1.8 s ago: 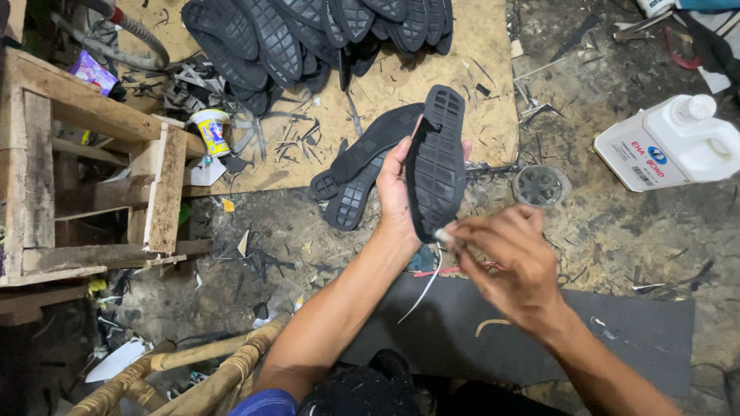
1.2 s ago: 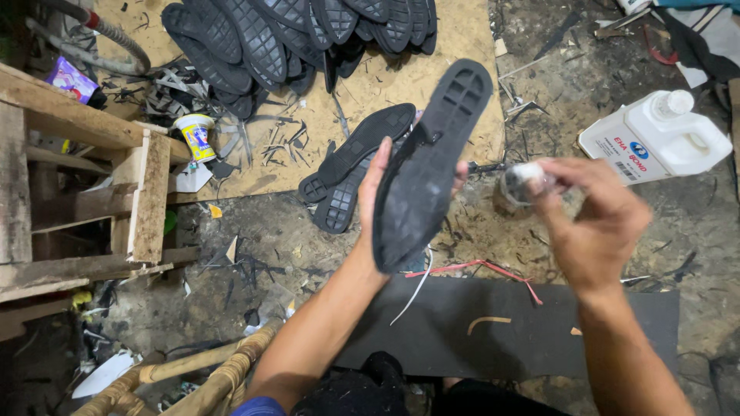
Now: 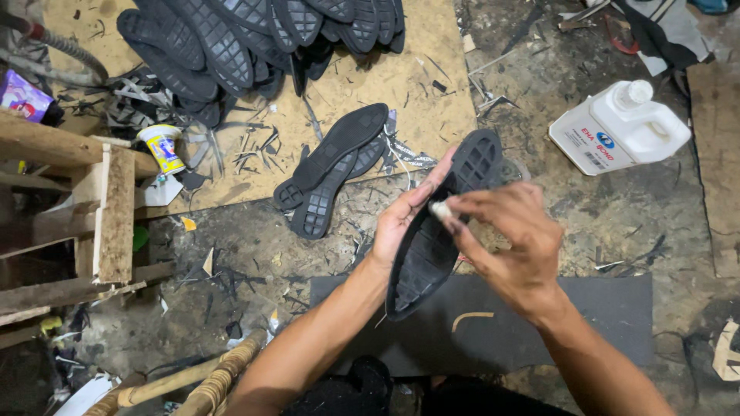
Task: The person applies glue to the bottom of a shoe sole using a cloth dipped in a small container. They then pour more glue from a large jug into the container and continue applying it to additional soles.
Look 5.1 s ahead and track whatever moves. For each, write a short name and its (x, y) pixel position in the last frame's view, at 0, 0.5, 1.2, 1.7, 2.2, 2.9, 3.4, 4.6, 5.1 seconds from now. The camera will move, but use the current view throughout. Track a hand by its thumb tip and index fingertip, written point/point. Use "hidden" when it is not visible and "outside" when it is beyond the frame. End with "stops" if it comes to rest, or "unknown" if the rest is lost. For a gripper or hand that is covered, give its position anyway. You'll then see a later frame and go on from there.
small white cloth wad: (441, 210) (489, 161) (507, 146) (511, 163) (464, 201) (526, 143) (461, 192) (428, 198) (415, 230)
black rubber shoe sole: (439, 225) (441, 234) (445, 238) (437, 230) (431, 219) (426, 223) (432, 204) (399, 175) (387, 162)
left hand: (425, 190)/(456, 155) (429, 202)/(465, 160) (434, 213)/(479, 160) (410, 202)/(452, 150) (406, 196)/(441, 142) (405, 181)/(441, 168) (403, 188)/(434, 139) (371, 159)/(392, 130) (362, 151)/(383, 121)
right hand: (457, 219)/(458, 198) (497, 171)/(502, 161) (514, 157)/(521, 147) (520, 173)/(527, 162) (477, 214)/(477, 200) (530, 151)/(538, 137) (470, 206)/(472, 188) (437, 209)/(438, 198) (422, 249)/(423, 234)

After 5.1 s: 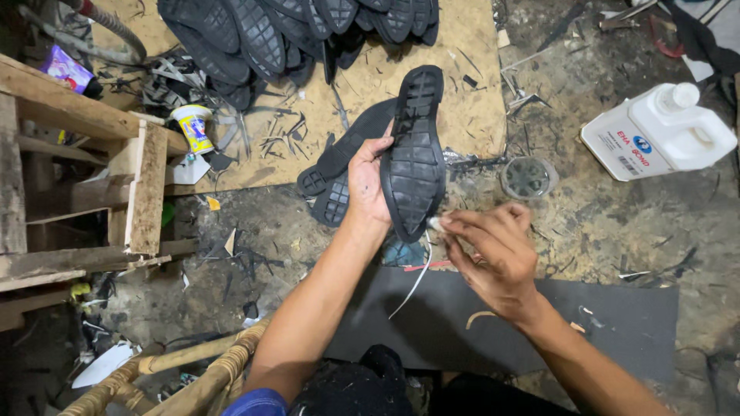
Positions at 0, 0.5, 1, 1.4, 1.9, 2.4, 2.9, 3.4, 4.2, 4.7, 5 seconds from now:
small white cloth wad: (437, 223) (417, 245) (504, 163) (530, 130) (532, 159) (547, 159) (534, 171) (531, 177) (494, 160) (434, 232) (431, 222)
black rubber shoe sole: (414, 154) (415, 152) (466, 197) (479, 215) (399, 71) outside stops
black rubber shoe sole: (356, 139) (356, 139) (356, 139) (356, 139) (364, 136) (369, 134) (395, 152) (419, 166) (474, 195) (457, 178) (450, 173)
left hand: (388, 142)/(412, 112) (388, 140)/(413, 105) (432, 190)/(467, 139) (448, 212)/(484, 167) (345, 33)/(354, 25) (359, 147)/(346, 122) (370, 134)/(377, 123) (401, 134)/(430, 100) (461, 179)/(478, 144) (436, 155)/(452, 126) (435, 140)/(464, 123)
right hand: (442, 242)/(445, 227) (430, 257)/(429, 242) (513, 174)/(520, 160) (534, 139)/(543, 123) (539, 170)/(547, 148) (551, 168)/(561, 149) (540, 177)/(543, 163) (531, 181)/(535, 167) (500, 167)/(507, 147) (447, 240)/(449, 221) (446, 239)/(447, 218)

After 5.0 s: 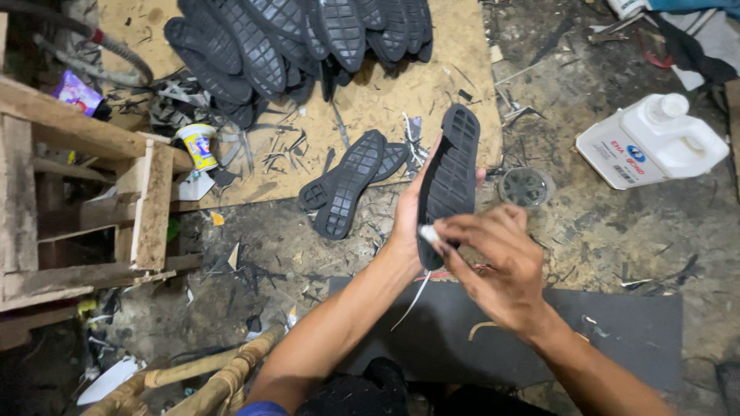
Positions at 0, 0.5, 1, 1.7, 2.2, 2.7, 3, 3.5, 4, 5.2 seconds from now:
small white cloth wad: (429, 233) (419, 249) (447, 218) (537, 171) (532, 176) (455, 220) (490, 180) (498, 172) (512, 177) (490, 186)
black rubber shoe sole: (447, 185) (423, 176) (424, 178) (406, 210) (426, 231) (443, 244) (444, 249) (444, 251) (441, 241) (453, 199)
left hand: (432, 153)/(460, 136) (393, 145)/(425, 134) (392, 148)/(432, 139) (389, 158)/(432, 136) (423, 177)/(468, 180) (443, 193)/(467, 173) (450, 198)/(475, 176) (447, 204)/(474, 191) (436, 192)/(468, 189) (422, 195)/(456, 184)
right hand: (444, 250)/(444, 230) (431, 258)/(431, 246) (454, 233)/(455, 222) (539, 177)/(543, 161) (535, 184)/(537, 170) (469, 229)/(470, 211) (500, 189)/(503, 177) (505, 182)/(509, 168) (521, 191)/(527, 178) (497, 200)/(498, 184)

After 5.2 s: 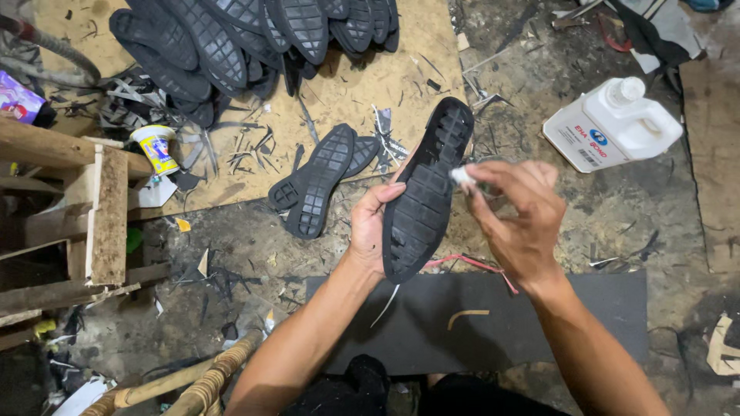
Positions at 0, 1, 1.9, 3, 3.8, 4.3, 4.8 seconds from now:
small white cloth wad: (461, 177) (450, 189) (520, 145) (516, 164) (472, 108) outside hidden
black rubber shoe sole: (424, 192) (417, 182) (387, 157) hidden hidden hidden hidden
black rubber shoe sole: (321, 180) (321, 180) (321, 180) (260, 52) (303, 161) (328, 165) (330, 161)
left hand: (395, 188)/(428, 175) (385, 185)/(418, 143) (346, 144)/(384, 116) (279, 136)/(308, 126) (299, 149)/(308, 134) (328, 169)/(319, 152) (333, 173)/(327, 153)
right hand: (469, 190)/(469, 174) (462, 200)/(463, 189) (530, 153)/(540, 139) (518, 168)/(523, 154) (480, 112)/(474, 98) outside unknown

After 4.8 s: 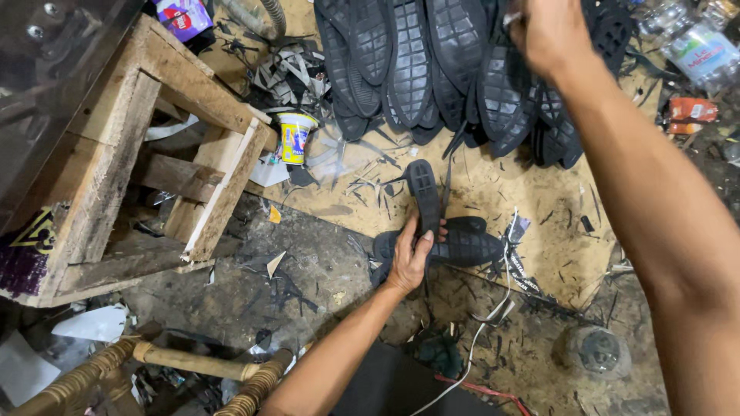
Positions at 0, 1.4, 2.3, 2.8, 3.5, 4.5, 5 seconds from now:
small white cloth wad: hidden (608, 271) (598, 329) (600, 380) (502, 408) (522, 400) (606, 325)
black rubber shoe sole: (424, 208) (431, 240) (527, 344) (542, 344) (534, 300) (534, 305) (503, 323)
left hand: (429, 233)/(430, 206) (424, 213)/(459, 216) (532, 327)/(570, 295) (543, 333)/(576, 299) (527, 281)/(556, 252) (526, 270)/(563, 260) (504, 289)/(572, 306)

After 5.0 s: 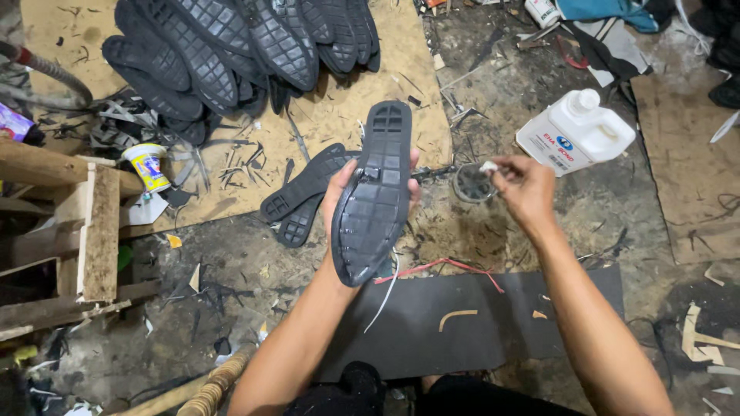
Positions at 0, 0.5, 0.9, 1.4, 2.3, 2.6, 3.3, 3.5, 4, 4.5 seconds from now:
small white cloth wad: (489, 168) (494, 160) (430, 203) (451, 173) (483, 147) (460, 164) (481, 144) (471, 169) (427, 219) (453, 158)
black rubber shoe sole: (372, 194) (390, 212) (416, 224) (419, 233) (417, 232) (418, 236) (418, 232) (412, 227) (393, 215) (410, 197)
left hand: (350, 166)/(403, 146) (379, 180)/(402, 141) (414, 190)/(424, 150) (423, 196)/(437, 158) (418, 197)/(439, 156) (424, 201)/(439, 161) (417, 205)/(437, 157) (411, 198)/(427, 154) (384, 186)/(403, 155) (376, 190)/(413, 150)
right hand: (494, 172)/(494, 157) (498, 168)/(499, 154) (442, 215)/(442, 197) (461, 185)/(463, 173) (490, 159)/(496, 142) (470, 176)/(469, 164) (491, 156)/(495, 145) (483, 180)/(484, 162) (444, 225)/(443, 213) (461, 172)/(464, 155)

